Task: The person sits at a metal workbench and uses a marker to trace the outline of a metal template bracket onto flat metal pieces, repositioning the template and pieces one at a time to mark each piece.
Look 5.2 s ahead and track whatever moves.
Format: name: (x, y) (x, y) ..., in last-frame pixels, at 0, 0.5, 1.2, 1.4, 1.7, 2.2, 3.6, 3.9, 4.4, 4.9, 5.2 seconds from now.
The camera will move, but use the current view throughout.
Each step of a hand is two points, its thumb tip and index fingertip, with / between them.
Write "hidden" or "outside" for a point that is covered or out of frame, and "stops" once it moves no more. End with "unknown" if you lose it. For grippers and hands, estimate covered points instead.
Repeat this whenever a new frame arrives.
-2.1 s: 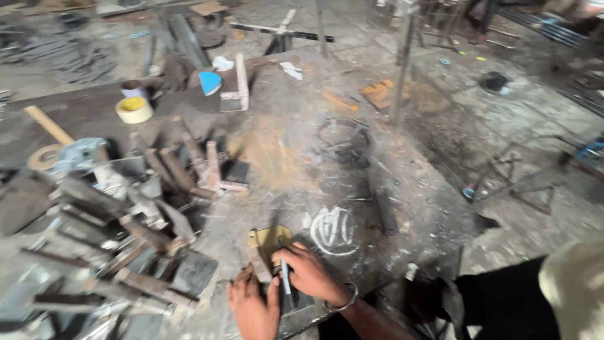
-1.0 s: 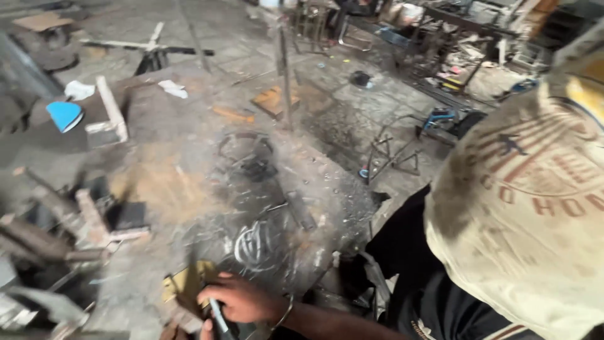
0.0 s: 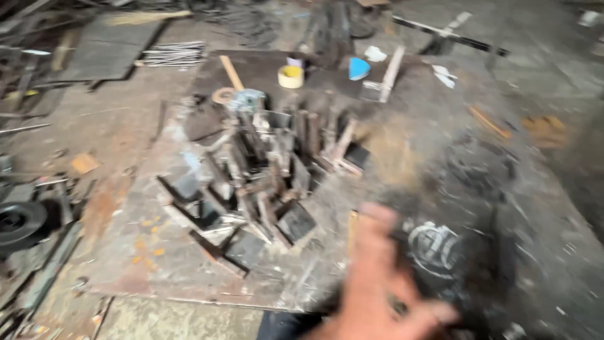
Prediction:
grey marker with black cap: (382, 283) (379, 281) (393, 278) (397, 275) (380, 270) (386, 272) (387, 277) (383, 271) (383, 268) (379, 265) (377, 265)
left hand: (427, 297)/(357, 235) (424, 233)/(414, 182) (366, 279)/(353, 255) (376, 287)/(356, 258) (364, 274)/(346, 247) (376, 278)/(358, 252) (415, 265)/(419, 210) (367, 236)/(351, 207) (371, 263)/(357, 247) (368, 262)/(355, 242) (365, 262)/(353, 241)
right hand: (376, 286)/(375, 267) (382, 270)/(386, 248) (383, 271)/(390, 257) (392, 266)/(391, 255) (376, 261)/(378, 245) (382, 265)/(384, 251) (382, 270)/(386, 255) (377, 266)/(385, 250) (380, 262)/(382, 248) (376, 258)/(378, 242) (371, 258)/(375, 242)

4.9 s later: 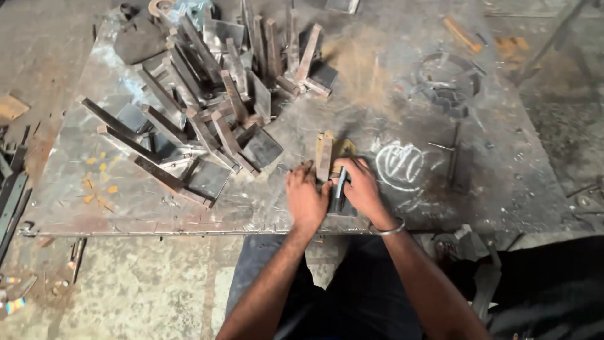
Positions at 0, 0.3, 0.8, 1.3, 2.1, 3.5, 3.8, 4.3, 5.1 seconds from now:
grey marker with black cap: (340, 185) (338, 186) (335, 188) (335, 187) (343, 182) (348, 189) (355, 192) (351, 189) (363, 183)
steel bracket with square plate and upright bar: (329, 178) (329, 178) (329, 178) (329, 178) (329, 178) (329, 178) (329, 178) (329, 178) (339, 188)
left hand: (329, 184)/(315, 166) (326, 184)/(312, 165) (324, 184)/(312, 167) (327, 182)/(315, 166) (334, 177)/(318, 162) (338, 189)/(321, 173) (403, 190)/(418, 183) (340, 182)/(328, 160) (334, 189)/(332, 157)
right hand: (337, 179)/(338, 163) (332, 180)/(335, 164) (330, 181)/(333, 166) (332, 178)/(333, 165) (338, 174)/(342, 160) (350, 183)/(347, 166) (350, 185)/(354, 170) (352, 180)/(350, 166) (353, 180)/(356, 166)

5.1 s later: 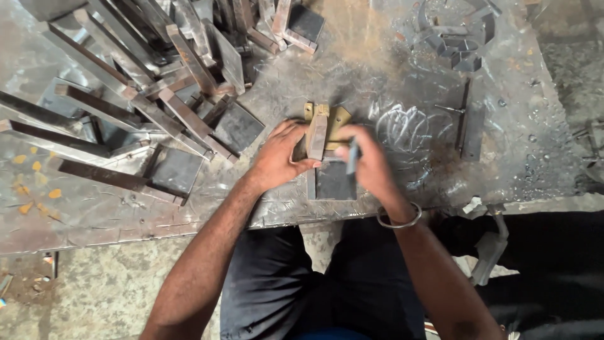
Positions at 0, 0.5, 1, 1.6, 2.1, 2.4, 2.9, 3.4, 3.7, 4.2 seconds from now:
grey marker with black cap: (352, 156) (405, 144) (396, 140) (399, 139) (395, 141) stops
right hand: (339, 154)/(342, 136) (374, 143)/(375, 137) (362, 146)/(367, 145) stops

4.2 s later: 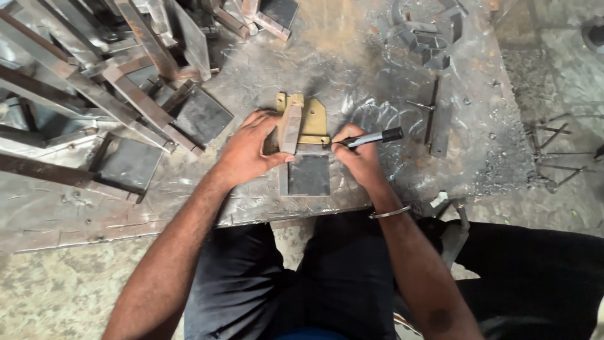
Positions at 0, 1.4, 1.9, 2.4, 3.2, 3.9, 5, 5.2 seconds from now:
grey marker with black cap: (368, 139) (369, 129) (459, 165) (448, 153) (356, 177) (331, 159) (299, 189) (296, 194)
yellow template bracket: (305, 120) (314, 114) (323, 129) (323, 129) (323, 129) (325, 135) (318, 163) (314, 166)
steel bracket with square plate and upright bar: (298, 158) (305, 148) (309, 166) (305, 151) (307, 149) (281, 187) (293, 110) (293, 115)
left hand: (293, 161)/(287, 119) (293, 152)/(287, 113) (297, 160)/(285, 120) (268, 169)/(252, 141) (306, 133)/(285, 117) (259, 173)/(248, 145) (289, 119)/(288, 104) (312, 131)/(288, 98)
right hand: (335, 146)/(339, 145) (351, 125)/(348, 116) (457, 140)/(437, 132) (443, 133)/(422, 129) (338, 159)/(351, 140) (319, 147)/(328, 123) (295, 175)/(301, 161) (293, 172)/(299, 160)

